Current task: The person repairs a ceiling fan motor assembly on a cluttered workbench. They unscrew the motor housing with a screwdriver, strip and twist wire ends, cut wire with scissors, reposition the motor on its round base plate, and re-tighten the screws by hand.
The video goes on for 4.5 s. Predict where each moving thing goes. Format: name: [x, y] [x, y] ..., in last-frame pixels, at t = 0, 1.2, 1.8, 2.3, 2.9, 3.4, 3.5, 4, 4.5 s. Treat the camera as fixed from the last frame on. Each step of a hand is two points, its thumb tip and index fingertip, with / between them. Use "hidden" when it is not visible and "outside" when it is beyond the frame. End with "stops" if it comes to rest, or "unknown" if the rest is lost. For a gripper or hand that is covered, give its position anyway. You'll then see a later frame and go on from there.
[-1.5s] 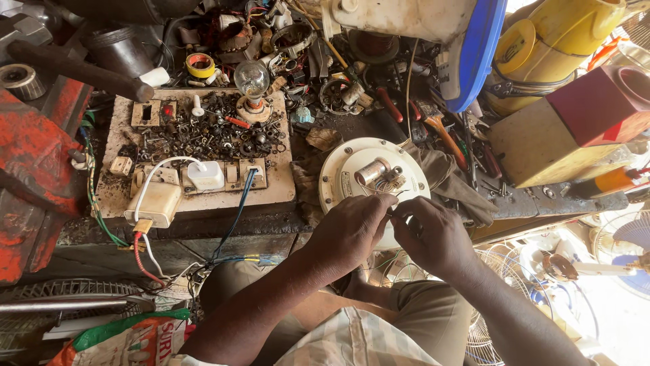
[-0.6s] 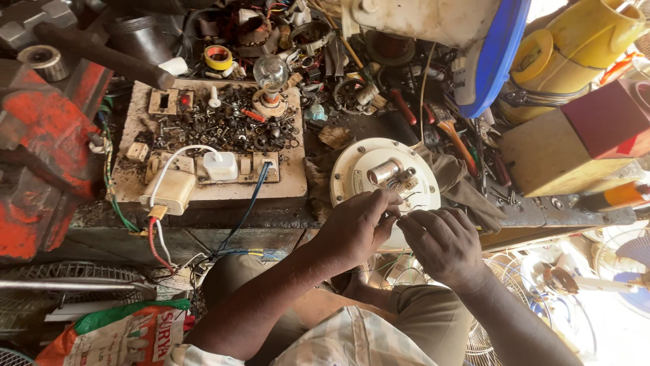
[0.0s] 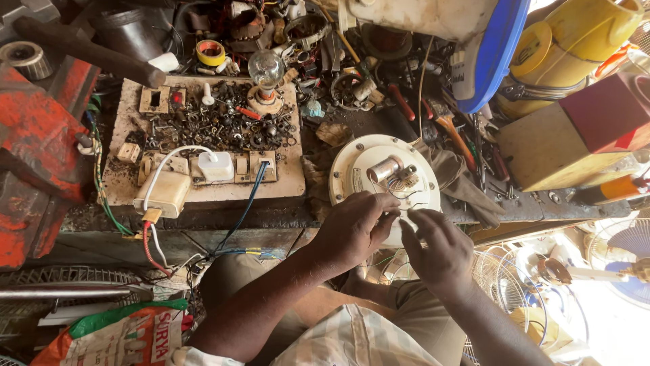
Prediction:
pair of blue test wires: [225, 239] [225, 239] [225, 239] [209, 254] [224, 362] [314, 217] [258, 255] [403, 264] [450, 283]
left hand: [394, 221]/[392, 205] [354, 253]/[344, 226] [169, 260]/[176, 258] [160, 241]/[170, 239] [320, 329]/[321, 322] [392, 341]/[380, 315] [407, 345]/[400, 316] [475, 307]/[477, 306] [451, 321]/[450, 324]
right hand: [406, 223]/[413, 212] [411, 254]/[409, 259] [412, 278]/[413, 271] [406, 284]/[410, 272] outside/[296, 326] [444, 295]/[423, 298] [488, 303]/[470, 304] [453, 314]/[450, 306] [529, 313]/[527, 297]

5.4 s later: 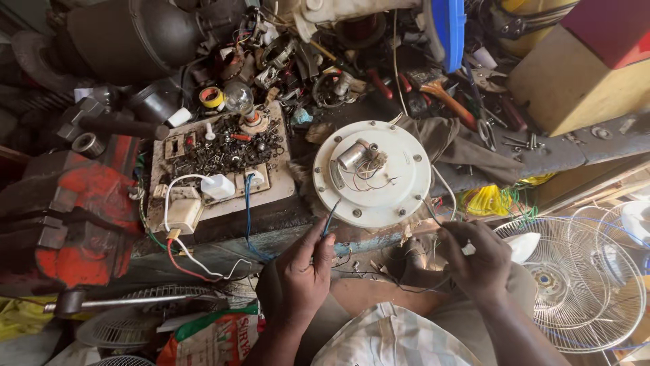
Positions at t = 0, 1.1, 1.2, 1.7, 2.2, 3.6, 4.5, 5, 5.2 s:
pair of blue test wires: [325, 230] [355, 208] [355, 208] [352, 207] [346, 207] [332, 204] [330, 201] [339, 196] [345, 191]
left hand: [330, 237]/[324, 215] [354, 219]/[352, 202] [353, 220]/[353, 203] [353, 217]/[351, 202] [346, 217]/[345, 202] [334, 211]/[331, 196] [332, 207]/[329, 193] [339, 203]/[336, 186] [345, 197]/[342, 180]
right hand: [444, 231]/[448, 224] [417, 203]/[421, 199] [417, 204]/[421, 200] [416, 206]/[420, 202] [413, 211]/[417, 206] [399, 215]/[402, 209] [395, 209]/[398, 204] stops

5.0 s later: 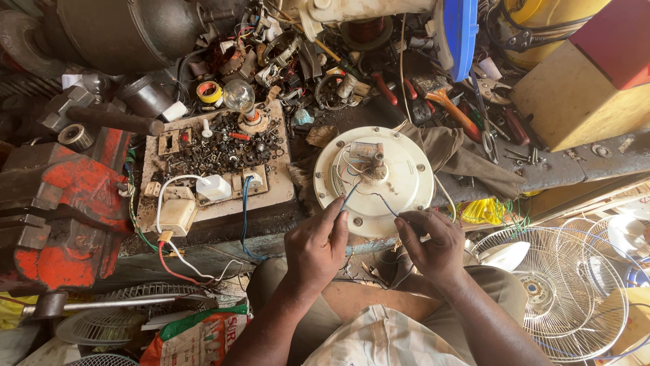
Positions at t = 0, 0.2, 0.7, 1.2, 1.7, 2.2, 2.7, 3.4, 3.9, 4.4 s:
pair of blue test wires: [342, 205] [349, 201] [347, 221] [318, 276] outside [205, 327] outside [222, 295] [236, 323] [223, 238]
left hand: [345, 215]/[342, 197] [351, 209]/[349, 192] [349, 226]/[347, 212] [328, 291]/[339, 282] outside outside outside [250, 321]/[251, 314] [297, 357]/[295, 351] [289, 365]/[285, 356]
right hand: [399, 222]/[402, 218] [400, 221]/[404, 216] [410, 228]/[413, 222] [312, 290]/[313, 276] [270, 338]/[268, 320] [233, 339]/[234, 340] outside [328, 280]/[319, 269] [424, 242]/[423, 233] [416, 238]/[419, 225]

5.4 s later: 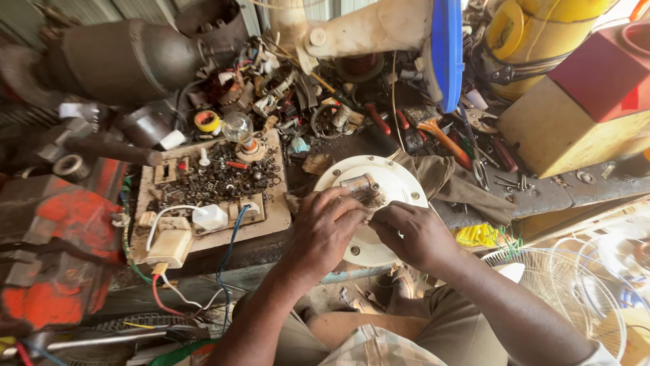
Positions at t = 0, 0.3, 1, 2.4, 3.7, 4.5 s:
silver cylindrical capacitor: [355, 183] [355, 183] [355, 183] [355, 183] [355, 183] [316, 178]
left hand: [359, 222]/[363, 210] [355, 218]/[355, 210] [337, 204]/[337, 197] [345, 223]/[348, 207] [330, 193]/[329, 183] [319, 189]/[310, 176]
right hand: [376, 229]/[379, 222] [372, 227]/[374, 216] [353, 224]/[356, 200] [361, 231]/[362, 225] [363, 236]/[366, 228] [354, 249]/[360, 239]

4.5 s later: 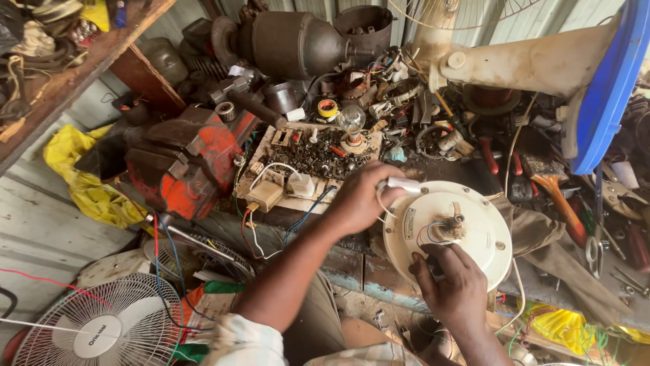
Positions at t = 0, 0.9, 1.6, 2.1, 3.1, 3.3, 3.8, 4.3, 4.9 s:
silver cylindrical capacitor: [403, 185] [337, 162] stops
large metal scissors: [597, 224] [597, 224] [597, 224] [597, 224] [609, 202] [611, 199] [614, 193] [617, 202] [624, 217]
left hand: [405, 191]/[400, 177] [446, 222]/[455, 182] [436, 252]/[445, 216] [436, 246]/[445, 212] [425, 244]/[433, 210] stops
right hand: [415, 257]/[425, 251] [438, 264]/[450, 259] [536, 285]/[550, 265] [516, 260]/[525, 223] [600, 227]/[601, 223] [604, 214]/[610, 211] [584, 206]/[578, 196] [575, 218]/[587, 195] [634, 226]/[635, 217]

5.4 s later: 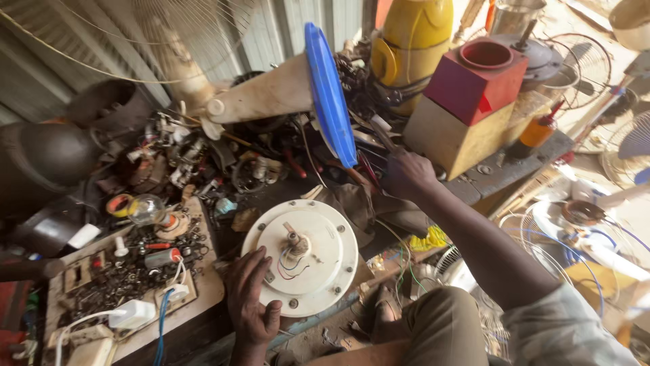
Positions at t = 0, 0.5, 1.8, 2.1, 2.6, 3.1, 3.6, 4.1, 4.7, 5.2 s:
white ceiling fan motor: [300, 257] [302, 254] [302, 254] [302, 254] [301, 255] [298, 247] [302, 245] [305, 244] [307, 241] [311, 245]
green-handled screwdriver: hidden hidden hidden hidden [417, 176] [387, 304] [403, 326] [392, 303] [392, 296] [388, 292]
left hand: [275, 300]/[266, 259] [344, 197]/[355, 164] [381, 138]/[387, 110] [343, 211]/[318, 156] [295, 328]/[258, 258] [289, 314]/[252, 256] [357, 303]/[340, 280] [360, 275]/[339, 247] [359, 271]/[338, 244] [357, 296]/[329, 263]
right hand: [383, 179]/[394, 165] [399, 179]/[405, 172] [409, 174]/[412, 170] [404, 177]/[407, 172] [427, 189]/[428, 181] [395, 316]/[396, 302] [409, 339]/[410, 321] [394, 313]/[397, 298] [394, 306]/[395, 292] [392, 299]/[393, 296]

